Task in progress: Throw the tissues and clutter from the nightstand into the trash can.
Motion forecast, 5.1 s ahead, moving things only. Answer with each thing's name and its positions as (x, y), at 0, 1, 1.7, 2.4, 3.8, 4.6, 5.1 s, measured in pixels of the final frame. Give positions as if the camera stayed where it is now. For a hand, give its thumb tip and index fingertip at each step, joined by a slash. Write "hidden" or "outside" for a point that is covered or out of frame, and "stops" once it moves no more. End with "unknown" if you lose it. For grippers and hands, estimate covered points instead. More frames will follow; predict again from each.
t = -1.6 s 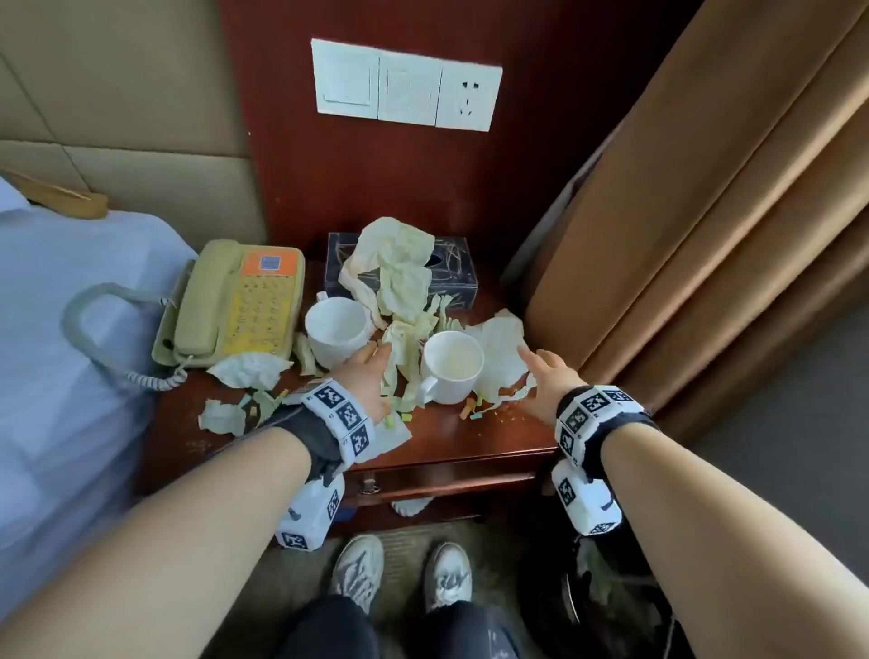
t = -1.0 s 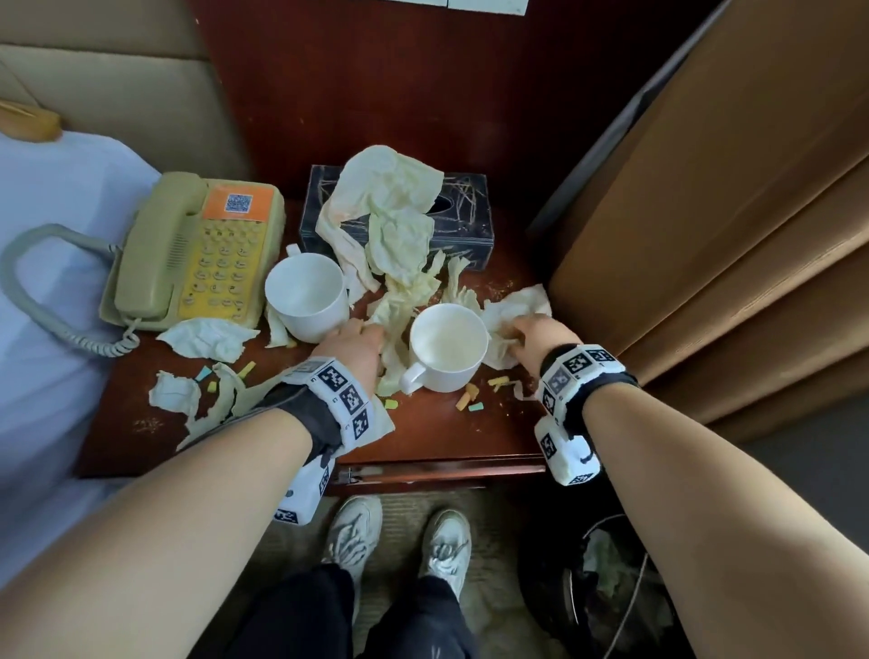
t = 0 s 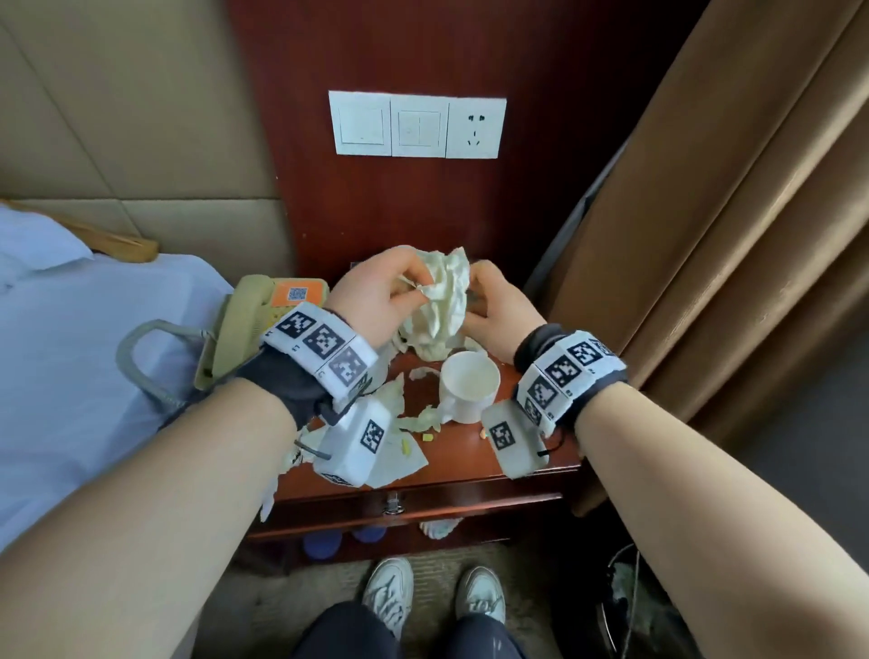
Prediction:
large crumpled tissue wad: (439, 302) (444, 387) (465, 351) (666, 388) (669, 642) stops
torn white tissue sheet: (396, 454) (407, 433) (386, 397) (550, 401) (691, 612) hidden hidden
left hand: (427, 288)/(429, 284) (379, 431)/(385, 407) (357, 393)/(360, 379) (519, 396)/(521, 382) (673, 592)/(672, 580) (673, 523)/(671, 466) (364, 459)/(357, 397)
right hand: (444, 311)/(450, 285) (471, 378)/(466, 371) (489, 342)/(489, 330) (699, 388)/(695, 377) (744, 637)/(735, 624) (701, 513)/(703, 462) (464, 441)/(459, 396)

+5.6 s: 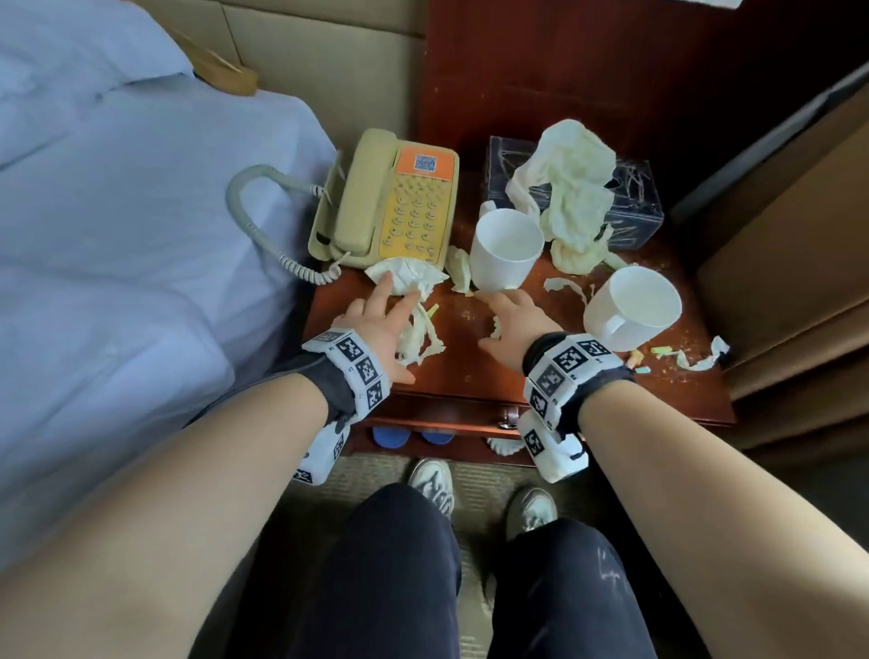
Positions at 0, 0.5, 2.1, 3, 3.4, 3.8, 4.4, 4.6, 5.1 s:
bunch of white tissue scraps: (407, 276) (423, 297) (392, 264) (532, 133) (537, 154) outside outside outside outside
long pinkish-white tissue: (539, 167) (539, 167) (539, 167) (539, 167) (535, 190) (627, 99) outside outside outside
crumpled pale yellow tissue: (578, 204) (578, 204) (578, 204) (578, 204) (587, 201) (726, 87) outside outside outside
left hand: (409, 378)/(418, 289) (420, 336)/(411, 285) (366, 274)/(364, 256) (526, 156)/(506, 166) (542, 168)/(520, 161) (644, 11)/outside outside outside outside
right hand: (484, 338)/(478, 290) (481, 321)/(456, 256) (476, 291)/(466, 270) (623, 213)/(606, 216) (627, 182)/(609, 182) (776, 88)/(752, 85) outside outside outside

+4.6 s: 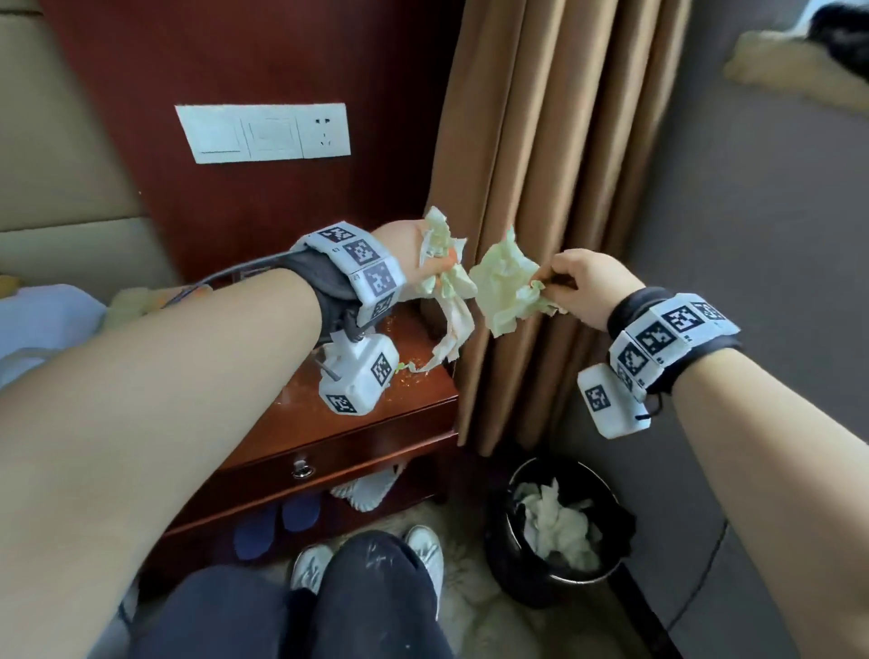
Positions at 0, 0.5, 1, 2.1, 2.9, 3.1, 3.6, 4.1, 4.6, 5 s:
bunch of white tissue scraps: (436, 235) (578, 385) (598, 462) hidden hidden hidden hidden hidden hidden hidden
long pinkish-white tissue: (452, 306) (582, 458) (610, 528) hidden hidden hidden hidden hidden hidden hidden
crumpled pale yellow tissue: (508, 284) (615, 427) (639, 495) (576, 506) hidden hidden hidden hidden hidden hidden
small crumpled yellowish tissue: (333, 326) (333, 326) (333, 326) (333, 326) (333, 326) (333, 326) (331, 319) (308, 339) (280, 362) (254, 384)
twisted white tissue strip: (432, 361) (432, 361) (432, 361) (432, 361) (432, 361) (425, 357) (407, 345) (415, 354) (422, 363) (417, 372)
narrow pale tissue scrap: (356, 318) (356, 318) (356, 318) (356, 318) (356, 318) (356, 318) (356, 318) (353, 322) (403, 324) (390, 356)
left hand: (458, 253)/(445, 256) (591, 404)/(574, 423) (612, 474)/(600, 473) (567, 478)/(565, 443) (337, 373)/(337, 377) (304, 336)/(306, 326) (317, 353)/(336, 308) (331, 356)/(331, 340) (301, 359)/(314, 352) (248, 375)/(245, 382)
right hand: (539, 286)/(534, 285) (638, 434)/(629, 431) (654, 506)/(649, 506) (600, 484)/(594, 470) (421, 369)/(419, 339) (409, 374)/(410, 367) (401, 331)/(400, 333) (378, 348)/(361, 329) (408, 329)/(401, 323) (370, 395)/(385, 359)

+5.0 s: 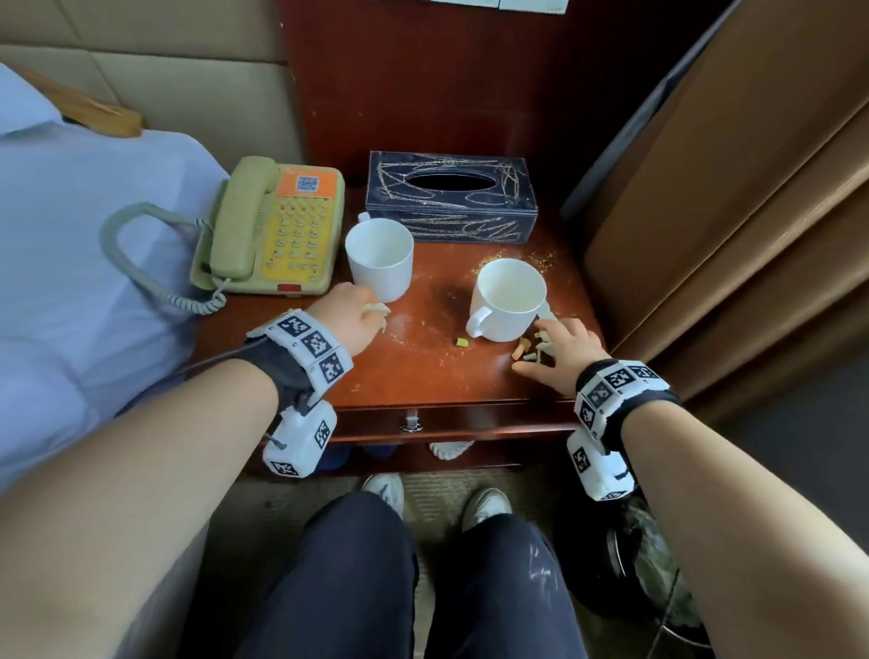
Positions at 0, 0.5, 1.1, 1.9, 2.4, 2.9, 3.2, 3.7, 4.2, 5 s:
small crumpled yellowish tissue: (376, 311) (296, 332) (309, 326) (571, 398) (714, 508) (695, 565) hidden hidden hidden hidden
twisted white tissue strip: (569, 346) (556, 357) (542, 369) (698, 453) hidden hidden hidden hidden hidden hidden
narrow pale tissue scrap: (546, 319) (547, 329) (548, 340) (732, 427) (789, 571) (736, 541) hidden hidden hidden hidden
small orange scraps: (521, 349) (507, 348) (500, 347) (500, 347) (500, 347) (500, 347) (500, 347) (500, 347) (500, 347) hidden
left hand: (378, 304)/(370, 308) (300, 348)/(290, 314) (301, 335)/(303, 314) (580, 418)/(587, 400) (722, 525)/(711, 511) (719, 554)/(717, 513) (722, 506)/(727, 465) (579, 432)/(590, 392) (363, 352)/(369, 307) (358, 339)/(373, 330)
right hand: (512, 364)/(534, 320) (508, 357)/(529, 338) (541, 349)/(536, 344) (701, 434)/(708, 435) (753, 567)/(753, 559) (737, 575)/(736, 536) (751, 557)/(742, 529) (617, 438)/(608, 399) (485, 374)/(484, 337) (482, 370)/(471, 366)

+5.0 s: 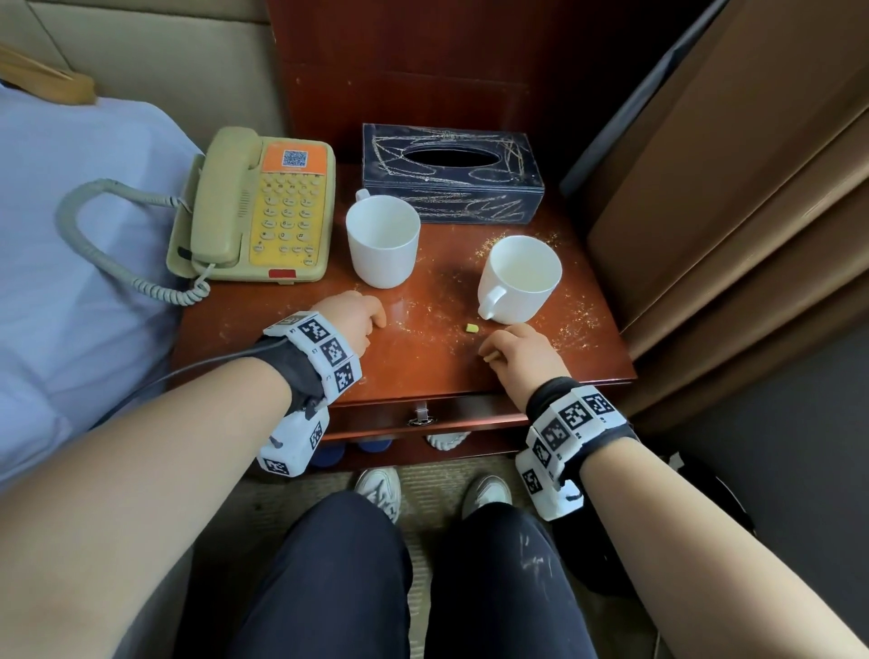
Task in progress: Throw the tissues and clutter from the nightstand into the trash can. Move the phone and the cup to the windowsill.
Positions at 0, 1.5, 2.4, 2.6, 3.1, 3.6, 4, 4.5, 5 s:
beige corded telephone: (255, 208) (255, 208) (255, 208) (255, 208) (255, 208) (255, 208) (255, 208) (274, 213) (280, 212)
small orange scraps: hidden (634, 386) (785, 533) hidden hidden hidden hidden hidden hidden
small green scrap: (471, 327) (585, 388) hidden hidden hidden hidden hidden hidden hidden
left hand: (362, 328)/(376, 318) (585, 395)/(594, 386) (774, 528)/(765, 511) (790, 520)/(783, 481) (798, 479)/(801, 401) (580, 359)/(569, 276) (373, 301)/(360, 235) (227, 254)/(198, 230) (240, 236)/(195, 225)
right hand: (496, 357)/(483, 354) (641, 396)/(629, 384) (797, 550)/(777, 529) (798, 541)/(793, 502) (813, 494)/(864, 423) (635, 384)/(665, 293) (445, 311)/(448, 248) (288, 269)/(306, 249) (295, 259)/(317, 215)

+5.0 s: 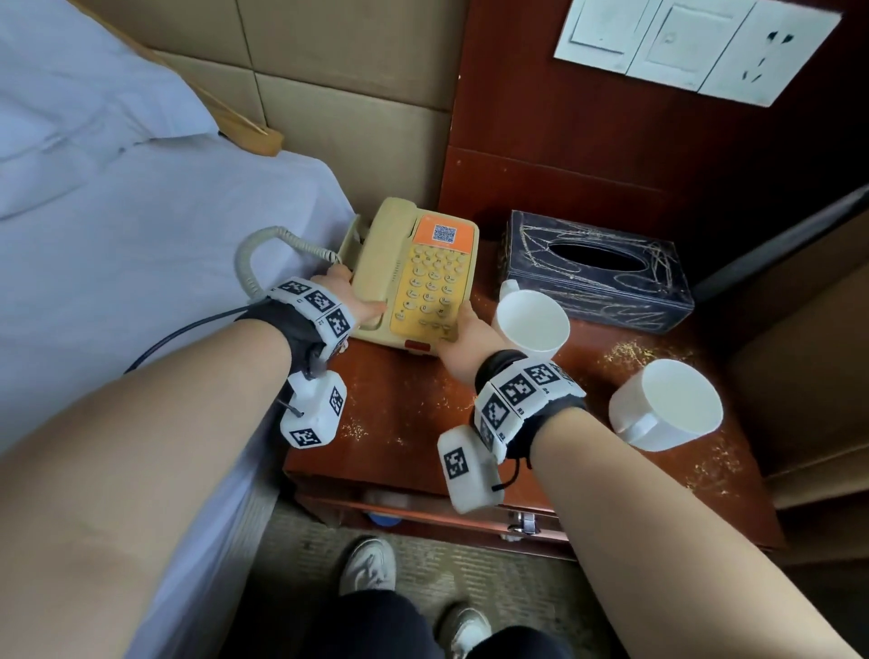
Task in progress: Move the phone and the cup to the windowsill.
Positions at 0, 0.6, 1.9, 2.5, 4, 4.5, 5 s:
beige corded telephone: (411, 276) (409, 289) (383, 267) (299, 245) (239, 203) (213, 190) (213, 190)
white mug: (667, 405) (667, 405) (667, 405) (667, 405) (667, 405) (667, 405) (641, 392)
left hand: (388, 305)/(347, 283) (398, 298)/(361, 253) (329, 240)/(332, 207) (240, 191)/(260, 159) (271, 150)/(286, 111) (515, 302)/(521, 246) (556, 359)/(547, 294)
right hand: (438, 339)/(462, 296) (437, 278)/(478, 273) (395, 263)/(427, 248) (278, 232)/(333, 244) (318, 201)/(327, 208) (655, 337)/(610, 291) (667, 414)/(635, 346)

